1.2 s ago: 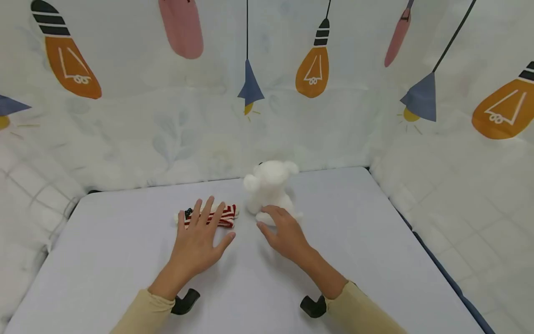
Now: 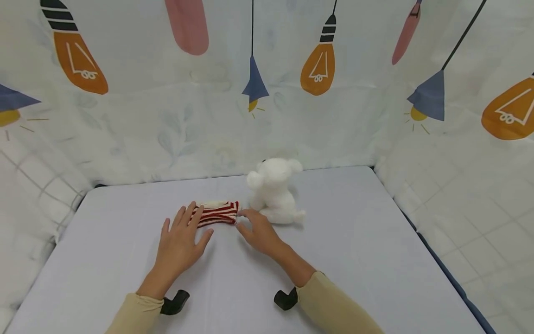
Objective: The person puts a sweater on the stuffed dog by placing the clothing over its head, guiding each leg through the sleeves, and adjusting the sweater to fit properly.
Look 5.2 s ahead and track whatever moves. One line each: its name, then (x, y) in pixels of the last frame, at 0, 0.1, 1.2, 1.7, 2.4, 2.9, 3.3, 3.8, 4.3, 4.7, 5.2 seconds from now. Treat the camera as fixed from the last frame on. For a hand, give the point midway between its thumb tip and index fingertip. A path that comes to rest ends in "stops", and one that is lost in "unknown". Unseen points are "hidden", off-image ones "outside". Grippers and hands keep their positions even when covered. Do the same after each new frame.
white stuffed dog: (275, 190) (275, 190) (270, 187) (271, 187) (266, 193) (255, 198) (246, 203) (248, 201) (254, 199) stops
left hand: (197, 221) (196, 222) (208, 216) (216, 216) (221, 214) (229, 212) (233, 213) (235, 212) (244, 218) (240, 206) (238, 203)
right hand: (227, 221) (226, 221) (267, 197) (268, 195) (257, 197) (251, 199) (248, 204) (247, 200) (247, 201) (247, 202) (252, 208)

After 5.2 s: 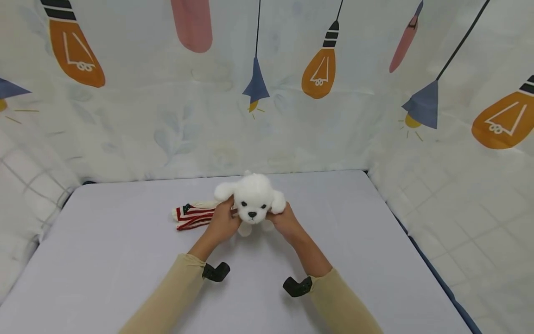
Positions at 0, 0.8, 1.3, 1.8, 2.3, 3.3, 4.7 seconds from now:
red and white striped sweater: (197, 215) (197, 215) (210, 214) (204, 220) (199, 242) (238, 247) (262, 228)
left hand: (237, 203) (232, 204) (196, 217) (184, 227) (183, 232) (222, 242) (238, 240)
right hand: (251, 209) (258, 206) (255, 227) (239, 233) (223, 237) (236, 239) (248, 221)

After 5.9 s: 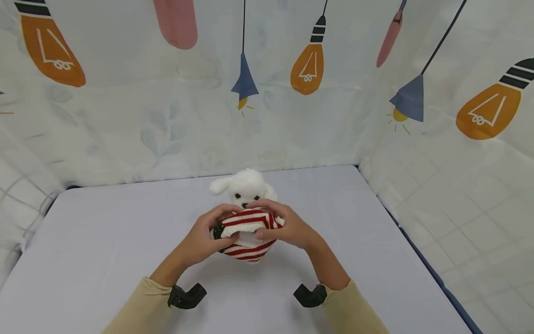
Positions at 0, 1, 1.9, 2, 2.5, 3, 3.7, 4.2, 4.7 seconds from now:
white stuffed dog: (246, 189) (246, 189) (246, 192) (246, 192) (246, 197) (247, 212) (249, 222) stops
red and white striped sweater: (247, 233) (246, 209) (246, 207) (246, 208) (246, 211) (247, 220) (249, 228) (254, 242) (255, 225)
left hand: (231, 226) (223, 207) (221, 205) (219, 203) (226, 196) (228, 216) (228, 232) (232, 246) (235, 225)
right hand: (242, 222) (249, 208) (249, 199) (250, 195) (249, 196) (250, 215) (255, 229) (260, 238) (262, 230)

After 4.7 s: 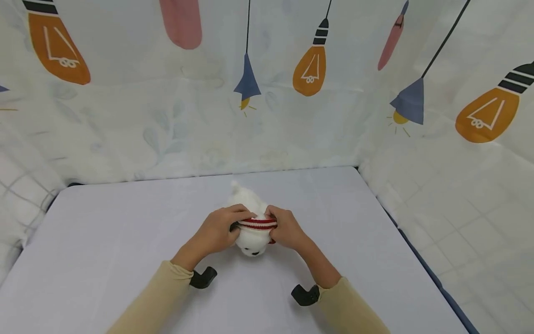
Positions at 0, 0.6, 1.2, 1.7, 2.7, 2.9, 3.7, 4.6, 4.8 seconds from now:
white stuffed dog: (251, 221) (250, 222) (241, 215) (236, 219) (246, 217) (244, 217) (247, 206) stops
red and white striped sweater: (256, 225) (253, 211) (244, 200) (240, 201) (254, 232) (256, 231) (247, 201) stops
left hand: (236, 224) (232, 214) (213, 214) (211, 234) (223, 210) (227, 215) (208, 196) (224, 204) (226, 209)
right hand: (263, 229) (257, 217) (252, 206) (239, 200) (255, 198) (252, 198) stops

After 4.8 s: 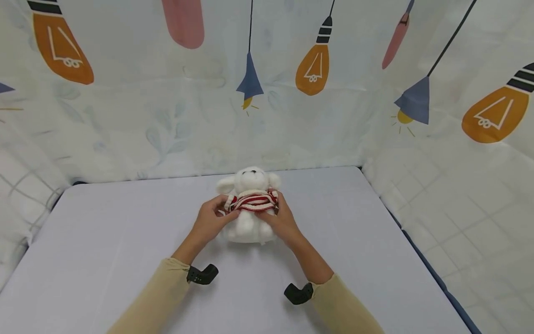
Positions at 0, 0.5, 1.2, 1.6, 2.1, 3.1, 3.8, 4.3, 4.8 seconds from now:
red and white striped sweater: (252, 200) (251, 200) (255, 199) (255, 198) (256, 198) (251, 201) (250, 204) (254, 204) (246, 209)
left hand: (228, 208) (226, 205) (237, 210) (229, 208) (230, 207) (226, 207) (231, 232) (237, 232) (224, 216)
right hand: (253, 200) (254, 200) (242, 214) (236, 213) (234, 216) (232, 220) (242, 218) (240, 221) (240, 210)

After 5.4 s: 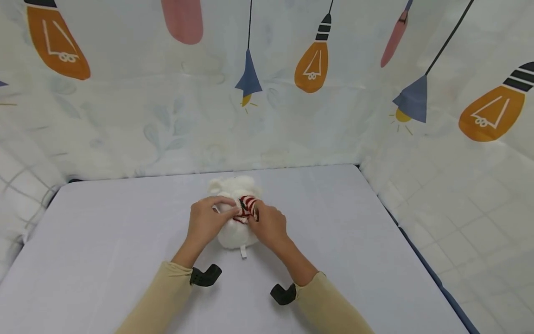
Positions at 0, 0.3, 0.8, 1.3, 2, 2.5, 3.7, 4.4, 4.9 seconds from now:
white stuffed dog: (236, 212) (232, 216) (237, 208) (242, 202) (237, 201) (239, 204) (240, 205) (243, 210) (243, 213)
red and white striped sweater: (246, 208) (242, 210) (241, 202) (242, 198) (242, 195) (238, 195) (239, 201) (247, 204) (248, 204)
left hand: (227, 209) (221, 209) (210, 208) (222, 207) (229, 212) (218, 226) (219, 231) (230, 219) (238, 218)
right hand: (245, 219) (245, 219) (249, 210) (243, 212) (230, 218) (246, 196) (243, 206) (241, 216) (239, 213)

